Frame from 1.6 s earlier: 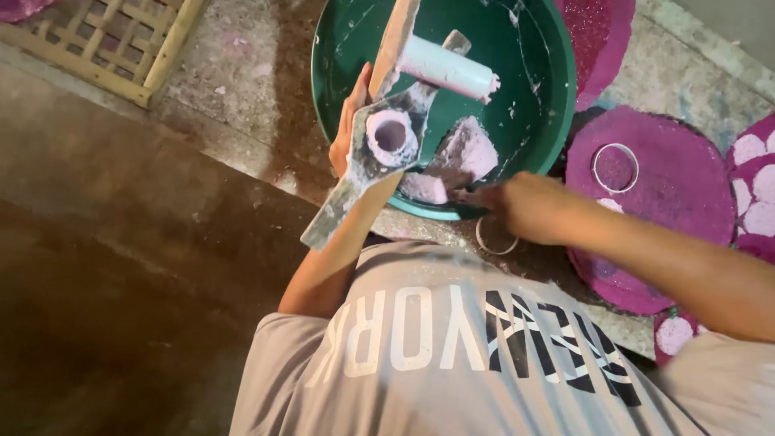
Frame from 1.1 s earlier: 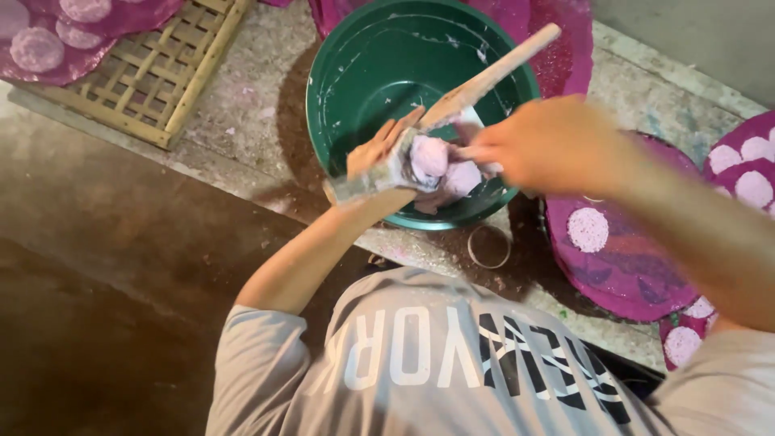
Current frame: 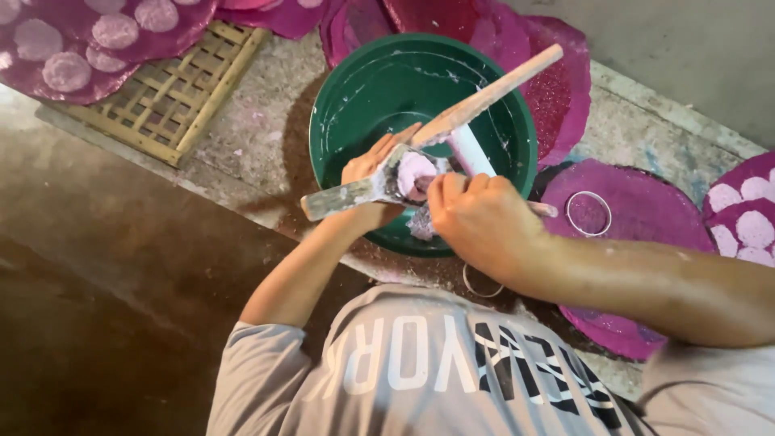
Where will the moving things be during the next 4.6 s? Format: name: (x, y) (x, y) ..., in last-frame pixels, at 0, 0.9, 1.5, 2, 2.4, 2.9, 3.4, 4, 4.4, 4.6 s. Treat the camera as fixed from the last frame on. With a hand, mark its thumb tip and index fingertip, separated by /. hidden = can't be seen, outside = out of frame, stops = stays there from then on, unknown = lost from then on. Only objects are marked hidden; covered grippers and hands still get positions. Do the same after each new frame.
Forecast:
wooden press base with brass cylinder: (406, 177) (346, 137) (399, 128) (356, 115) (502, 229) (542, 287) (646, 267) (697, 337) (684, 278) (701, 282)
wooden press handle with white plunger: (466, 111) (362, 71) (401, 28) (394, 48) (670, 200) (622, 309) (690, 322) (702, 370) (684, 306) (704, 313)
thin wooden spatula: (487, 196) (485, 162) (448, 138) (469, 215) (457, 166) stops
round tray with magenta mesh: (627, 257) (627, 257) (627, 257) (627, 257) (627, 257) (627, 257) (599, 235) (602, 247) (590, 211) (596, 226)
left hand: (423, 192)/(428, 140) (383, 138)/(343, 82) (397, 120)/(383, 93) (387, 134)/(385, 108) (506, 258)/(525, 223) (554, 325)/(574, 300) (524, 190)/(521, 158) (494, 228)/(479, 208) (486, 213)/(476, 190) (503, 259)/(489, 235)
right hand: (464, 206)/(464, 191) (506, 187)/(502, 164) (465, 167)/(460, 137) (482, 211)/(492, 198) (710, 205)/(678, 136) (608, 328)/(652, 276) (636, 366)/(623, 324) (631, 355)/(663, 345) (622, 305)/(651, 295) (643, 310)/(659, 299)

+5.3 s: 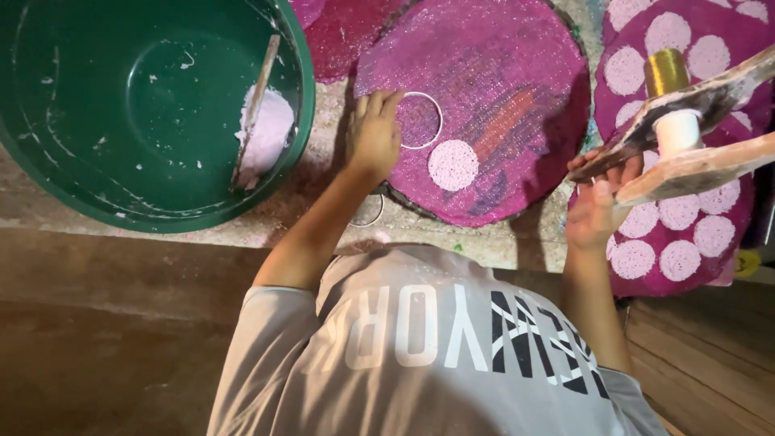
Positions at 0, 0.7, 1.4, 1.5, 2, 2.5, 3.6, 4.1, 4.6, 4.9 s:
wooden press base with brass cylinder: (672, 111) (468, 165) (440, 131) (446, 120) (414, 114) (430, 117) (603, 105) (468, 102) (418, 86) (431, 73)
wooden press handle with white plunger: (693, 172) (520, 134) (468, 104) (476, 96) (446, 101) (459, 94) (650, 123) (504, 82) (433, 57) (449, 43)
white plastic ring: (414, 120) (429, 130) (429, 130) (429, 130) (429, 130) (429, 130) (424, 91) (420, 89) stops
left hand: (393, 131)/(400, 91) (388, 80)/(422, 34) (353, 47)/(364, 42) (354, 43)/(371, 36) (329, 24)/(345, 26) (344, 23)/(362, 17) (425, 128)/(411, 42) outside (303, 7)/(336, 22) outside/(352, 15)
right hand: (601, 184)/(628, 144) (561, 161)/(521, 196) (506, 119)/(511, 171) (510, 112)/(523, 158) (477, 124)/(476, 150) (493, 111)/(502, 153) (648, 187)/(583, 148) (537, 101)/(515, 146) (466, 65)/(489, 109) (476, 54)/(508, 85)

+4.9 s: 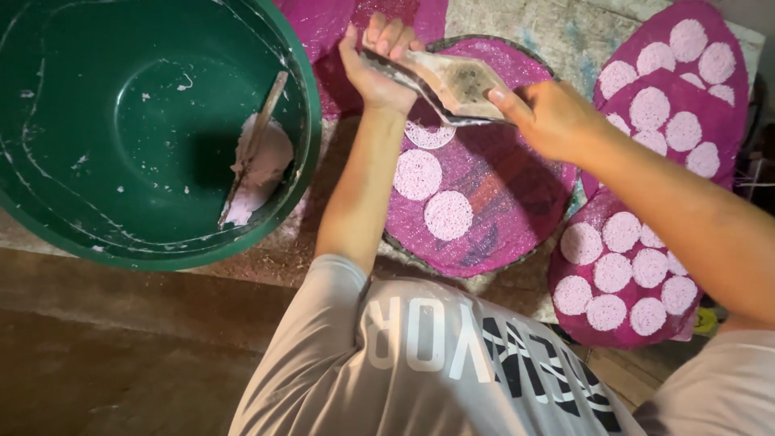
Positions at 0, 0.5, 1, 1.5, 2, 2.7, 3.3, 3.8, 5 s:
wooden press base with brass cylinder: (446, 109) (432, 116) (439, 100) (535, 84) (648, 161) (507, 340) (305, 391) (92, 256) (105, 272)
wooden press handle with white plunger: (466, 82) (451, 92) (453, 77) (569, 84) (676, 167) (558, 338) outside (80, 138) (18, 178)
thin wooden spatula: (253, 148) (253, 148) (253, 148) (253, 148) (253, 148) (253, 148) (253, 148) (253, 148) (258, 225)
white plastic ring: (429, 125) (429, 125) (429, 125) (428, 116) (430, 103) (497, 90) stops
left hand: (349, 23)/(372, 44) (342, 24)/(367, 41) (340, 15)/(364, 32) (440, 142)/(390, 83) (440, 129)/(399, 67) (536, 359)/(570, 310) (306, 372)/(315, 354) (146, 264)/(132, 233) (73, 230)/(24, 205)
right hand: (493, 97)/(519, 127) (484, 100)/(500, 137) (480, 91)/(495, 109) (579, 139)/(532, 144) (662, 220)/(606, 205) (581, 383)/(623, 335) outside/(493, 406) (191, 123)/(144, 109) (284, 223)/(295, 218)

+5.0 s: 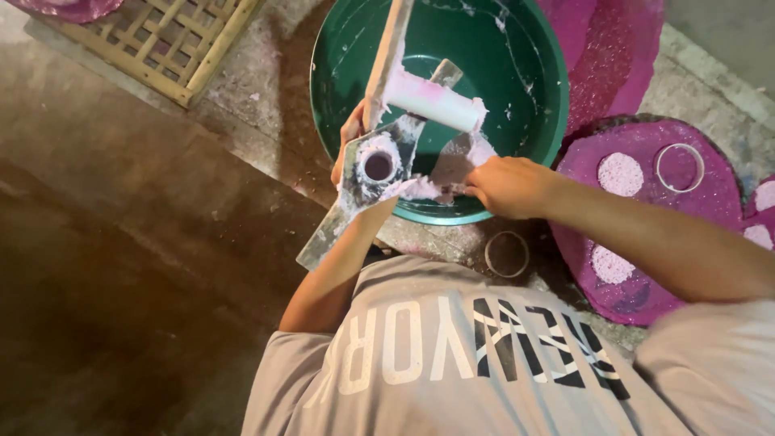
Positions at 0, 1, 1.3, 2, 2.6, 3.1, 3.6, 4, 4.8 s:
wooden press base with brass cylinder: (378, 166) (388, 119) (372, 93) (428, 124) (427, 130) (365, 94) (526, 217) (586, 274) (749, 314)
wooden press handle with white plunger: (385, 75) (411, 20) outside (490, 59) (503, 68) (429, 7) (735, 238) (700, 322) outside
thin wooden spatula: (460, 189) (458, 117) (455, 164) (522, 126) (515, 156) (490, 170) (475, 157) stops
round tray with magenta mesh: (648, 218) (648, 218) (648, 218) (648, 218) (648, 218) (648, 218) (648, 218) (648, 218) (605, 209)
left hand: (390, 124)/(364, 96) (404, 108)/(380, 59) (397, 92)/(377, 52) (448, 139)/(438, 72) (445, 153)/(452, 87) (397, 136)/(415, 103) (531, 245)/(547, 214) (586, 315)/(611, 294) (556, 126)/(561, 121)
right hand: (483, 196)/(484, 198) (493, 164)/(476, 120) (474, 179)/(458, 142) (492, 149)/(480, 140) (459, 178)/(477, 151) (515, 167)/(502, 124) (731, 260)/outside (658, 326)/(753, 309) (693, 389)/(695, 350)

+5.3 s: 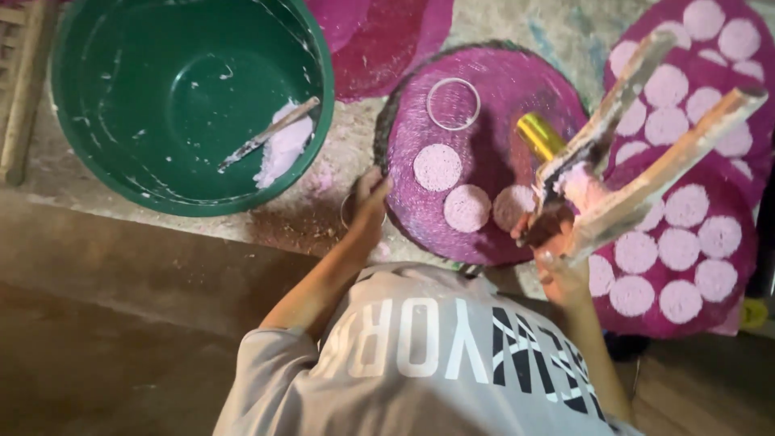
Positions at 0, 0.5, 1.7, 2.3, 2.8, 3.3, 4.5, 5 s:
wooden press base with brass cylinder: (572, 163) (570, 170) (567, 175) (475, 174) (452, 171) (443, 145) (508, 127) (565, 134)
wooden press handle with white plunger: (620, 208) (620, 216) (615, 218) (516, 151) (478, 152) (473, 138) (560, 140) (611, 150)
white plastic ring: (453, 104) (453, 104) (439, 156) (446, 165) (446, 165) (446, 165) (439, 167) (452, 117)
left hand: (389, 180)/(382, 167) (404, 188)/(375, 155) (431, 193)/(442, 184) (412, 91)/(430, 75) (374, 91)/(395, 89) (382, 59)/(399, 67) (441, 191)/(442, 112) (453, 149)/(447, 71)
right hand: (541, 257)/(541, 214) (537, 260)/(539, 220) (548, 259)/(545, 223) (555, 173)/(531, 220) (509, 167)/(510, 215) (501, 159)/(498, 187) (575, 197)/(533, 178) (629, 201)/(572, 174)

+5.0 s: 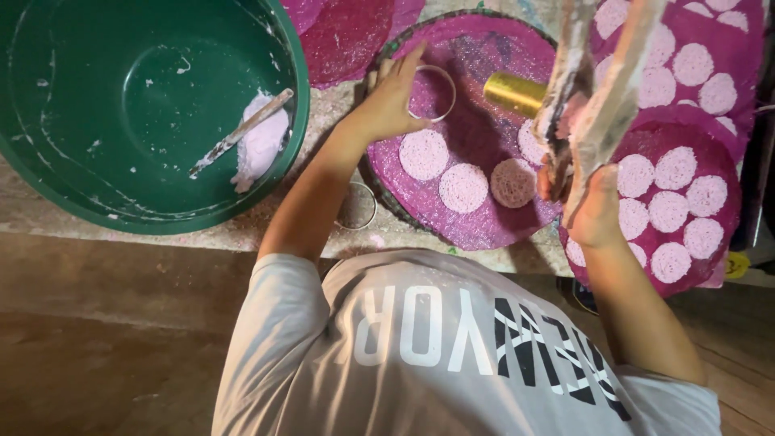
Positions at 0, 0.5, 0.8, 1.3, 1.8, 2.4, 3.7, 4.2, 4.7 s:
wooden press base with brass cylinder: (552, 107) (460, 114) (417, 110) (418, 85) (431, 87) (430, 74) (613, 142) (461, 219) (332, 405)
wooden press handle with white plunger: (602, 121) (485, 83) (438, 85) (436, 63) (449, 66) (454, 60) (644, 137) (515, 212) (380, 427)
white plastic ring: (429, 93) (421, 113) (421, 113) (421, 113) (421, 113) (421, 113) (468, 130) (465, 141) (465, 141)
left hand: (432, 128)/(420, 41) (347, 2)/(391, 19) (306, 18)/(343, 37) outside/(344, 17) outside/(357, 18) (335, 10)/(394, 22) (469, 162)/(467, 71) (493, 284)/(507, 213) (334, 375)/(345, 353)
right hand: (624, 177)/(561, 149) (524, 94)/(526, 149) (474, 97)/(491, 141) (470, 76)/(480, 103) (481, 74)/(496, 113) (487, 73)/(498, 112) (621, 192)/(561, 194) (537, 278)/(530, 238) (415, 415)/(423, 346)

